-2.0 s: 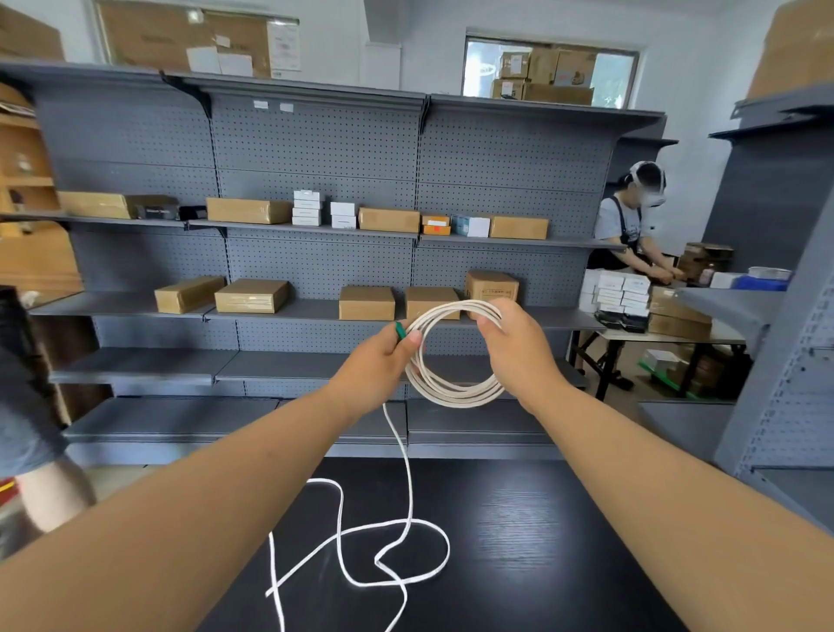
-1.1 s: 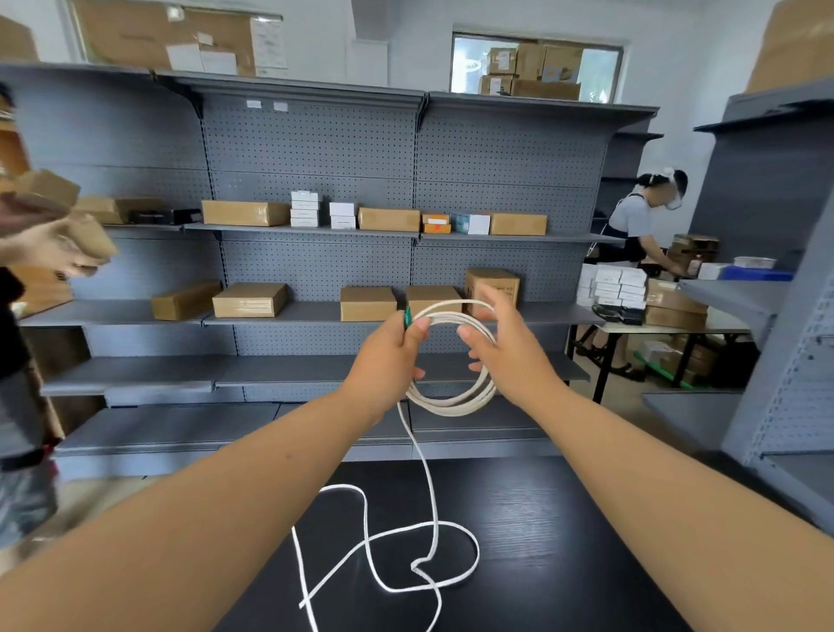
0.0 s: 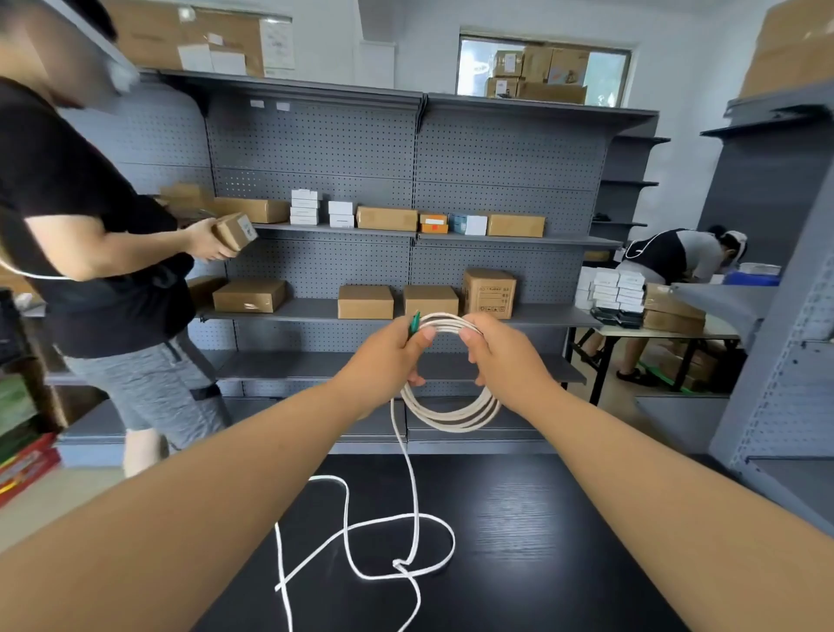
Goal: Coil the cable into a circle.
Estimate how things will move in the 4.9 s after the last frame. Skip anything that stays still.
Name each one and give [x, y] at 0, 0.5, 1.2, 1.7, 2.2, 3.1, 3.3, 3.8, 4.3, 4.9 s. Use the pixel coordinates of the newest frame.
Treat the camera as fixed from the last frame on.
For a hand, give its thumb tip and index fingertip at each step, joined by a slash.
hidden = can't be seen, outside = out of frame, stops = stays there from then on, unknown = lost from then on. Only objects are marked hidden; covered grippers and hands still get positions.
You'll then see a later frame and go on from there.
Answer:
white cable with green tie: [440, 421] [454, 423] [408, 423] [400, 395] [415, 399] [442, 416] [428, 411] [392, 411] [390, 419] [433, 402]
left hand: [436, 327]/[436, 337] [443, 334]/[431, 350] [412, 344]/[398, 354] [389, 332]/[385, 352] [415, 312]/[402, 322] [426, 342]/[426, 360] [409, 341]/[416, 356] [375, 315]/[375, 327] [396, 323]/[392, 333] [417, 330]/[435, 349]
right hand: [463, 325]/[451, 326] [459, 329]/[451, 315] [417, 320]/[415, 352] [440, 298]/[427, 326] [455, 301]/[448, 286] [473, 318]/[464, 325] [486, 312]/[471, 322] [450, 331]/[429, 340] [423, 328]/[411, 339] [493, 316]/[471, 322]

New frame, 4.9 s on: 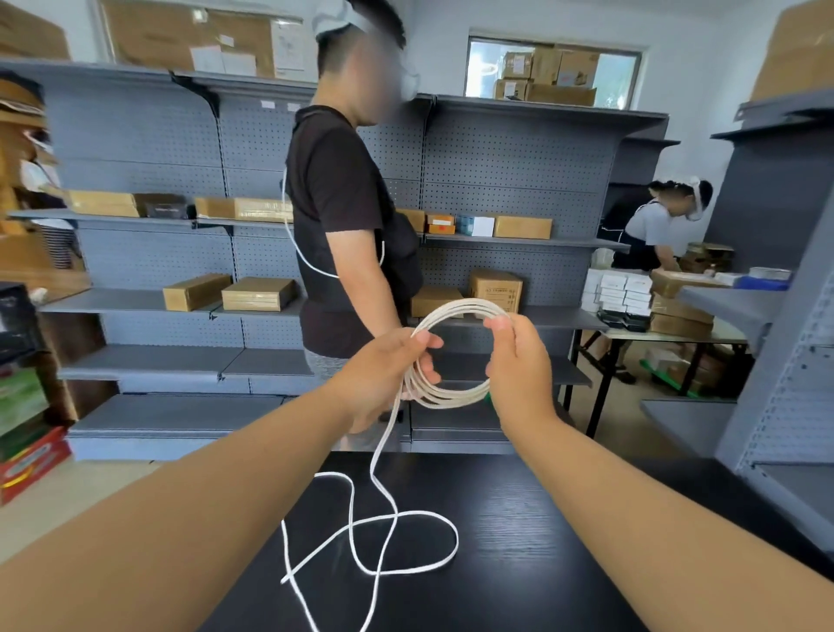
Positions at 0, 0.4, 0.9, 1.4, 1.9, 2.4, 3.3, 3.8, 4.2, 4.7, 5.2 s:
white cable with green tie: [440, 399] [446, 419] [440, 433] [427, 430] [413, 431] [429, 442] [443, 406] [411, 406] [402, 412] [420, 420] [461, 406]
left hand: [425, 329]/[443, 347] [433, 328]/[427, 349] [438, 346]/[426, 368] [413, 352]/[430, 368] [398, 340]/[414, 344] [426, 339]/[432, 345] [425, 327]/[441, 338] [402, 316]/[413, 330] [397, 319]/[404, 328] [411, 328]/[423, 348] [410, 349]/[440, 382]
right hand: [500, 315]/[479, 321] [494, 332]/[483, 323] [460, 339]/[451, 338] [474, 331]/[465, 330] [468, 341]/[456, 341] [458, 343]/[448, 330] [488, 310]/[477, 318] [453, 319]/[443, 307] [432, 312]/[421, 325] [449, 312]/[438, 335] [506, 302]/[489, 324]

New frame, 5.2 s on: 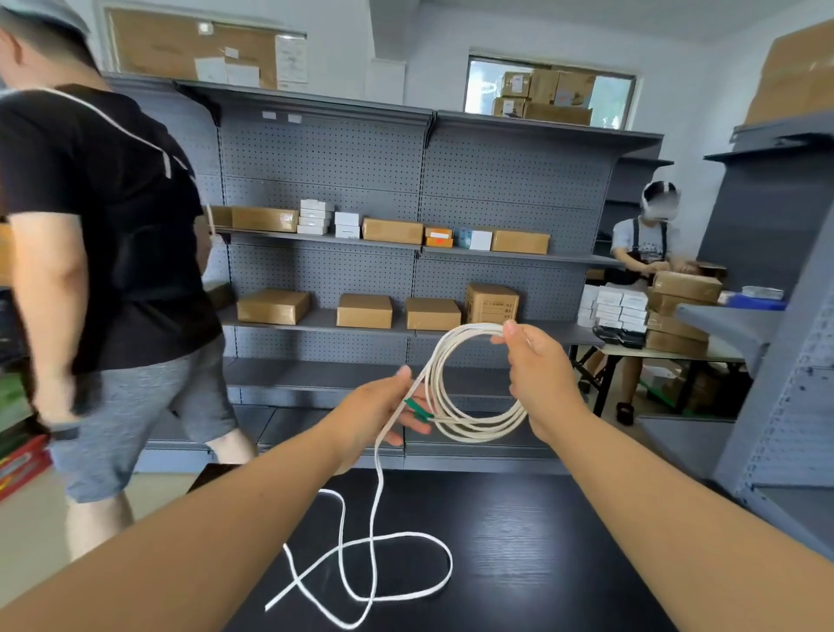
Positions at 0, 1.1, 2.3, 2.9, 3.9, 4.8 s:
white cable with green tie: [459, 426] [404, 409] [451, 444] [448, 438] [404, 421] [435, 432]
left hand: [406, 365]/[438, 400] [388, 316]/[387, 340] [445, 357]/[453, 385] [444, 351]/[450, 361] [395, 321]/[417, 314] [428, 329]/[436, 354]
right hand: [507, 319]/[488, 342] [458, 322]/[447, 320] [507, 337]/[491, 349] [484, 327]/[472, 325] [435, 311]/[428, 313] [454, 330]/[445, 332]

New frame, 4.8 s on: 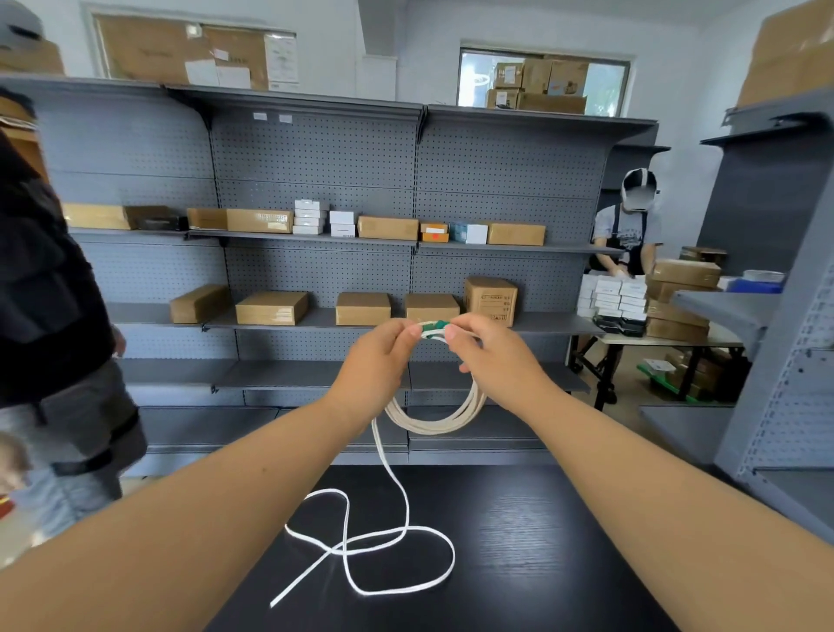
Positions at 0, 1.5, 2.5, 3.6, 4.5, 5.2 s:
white cable with green tie: [427, 426] [391, 426] [439, 422] [413, 419] [454, 428] [409, 421]
left hand: [417, 323]/[425, 349] [406, 310]/[401, 342] [418, 327]/[420, 352] [393, 344]/[402, 347] [429, 331]/[445, 348] [396, 330]/[408, 354]
right hand: [443, 324]/[435, 327] [422, 325]/[418, 339] [495, 329]/[479, 334] [455, 314]/[448, 322] [497, 333]/[483, 344] [431, 329]/[428, 341]

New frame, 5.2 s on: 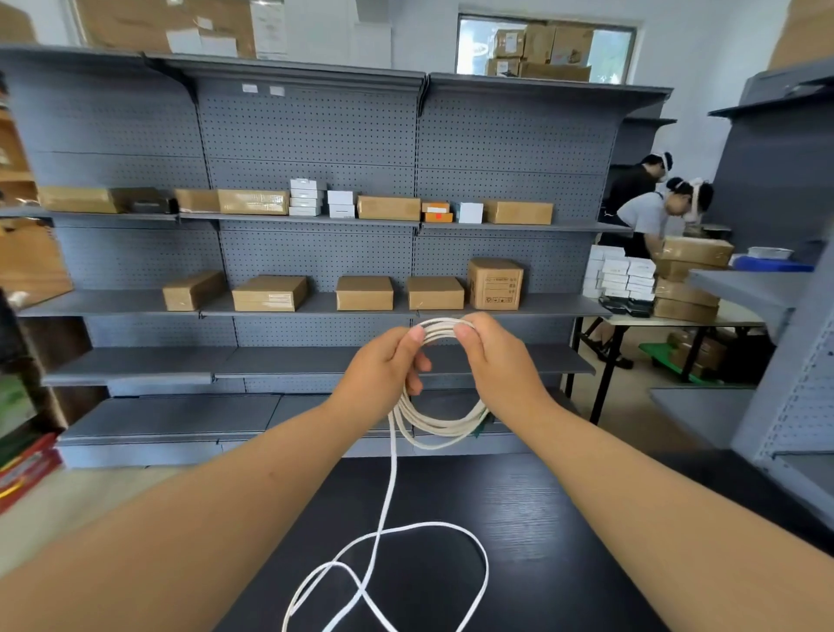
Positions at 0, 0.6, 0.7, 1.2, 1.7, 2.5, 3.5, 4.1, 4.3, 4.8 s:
white cable with green tie: [435, 425] [424, 411] [426, 414] [446, 441] [479, 438] [449, 432] [430, 435] [490, 420] [496, 418] [460, 425]
left hand: [419, 324]/[432, 350] [404, 321]/[409, 335] [410, 320]/[411, 334] [452, 342]/[440, 346] [454, 362]/[454, 370] [415, 339]/[445, 356] [416, 321]/[427, 351] [459, 353]/[479, 365] [468, 340]/[482, 353] [445, 330]/[444, 354]
right hand: [457, 322]/[452, 334] [481, 314]/[462, 334] [478, 311]/[464, 323] [470, 341]/[456, 337] [519, 324]/[502, 330] [511, 321]/[492, 328] [456, 323]/[448, 315] [535, 301]/[517, 301] [553, 299]/[535, 297] [507, 316]/[495, 304]

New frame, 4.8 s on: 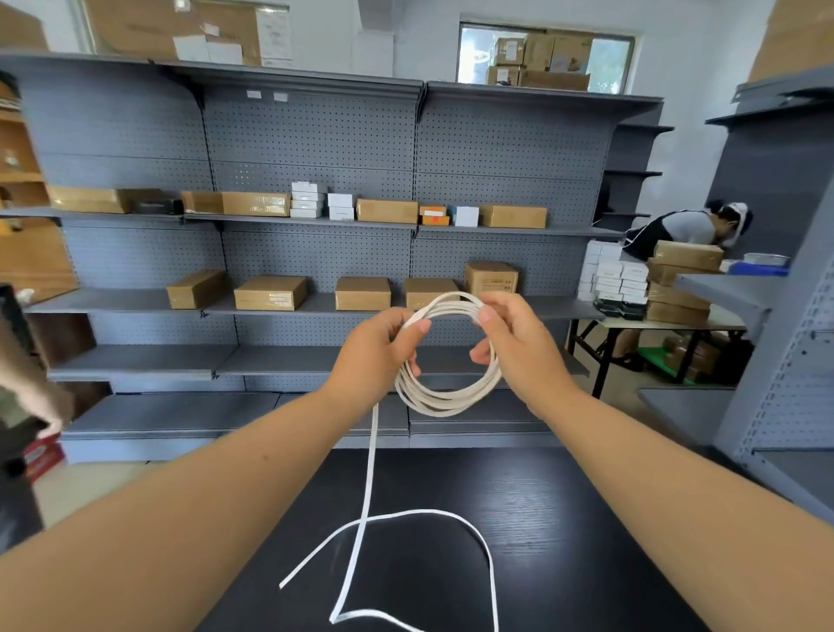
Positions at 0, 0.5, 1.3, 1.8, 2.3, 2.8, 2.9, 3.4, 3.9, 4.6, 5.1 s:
white cable with green tie: [437, 404] [404, 412] [439, 408] [462, 423] [439, 416] [411, 426] [410, 429] [438, 412] [442, 409] [400, 421] [389, 423]
left hand: [425, 318]/[423, 339] [409, 326]/[402, 341] [418, 314]/[430, 330] [454, 319]/[447, 340] [424, 316]/[427, 339] [420, 318]/[419, 339] [418, 318]/[417, 338] [418, 338]/[419, 351] [420, 319]/[424, 330] [398, 323]/[386, 328] [390, 328]/[381, 337]
right hand: [480, 306]/[471, 296] [428, 318]/[423, 310] [483, 312]/[474, 306] [476, 324]/[470, 307] [462, 318]/[468, 282] [430, 332]/[424, 310] [429, 330]/[426, 325] [478, 309]/[470, 313] [495, 317]/[481, 318] [426, 321]/[425, 297] [413, 336]/[411, 324]

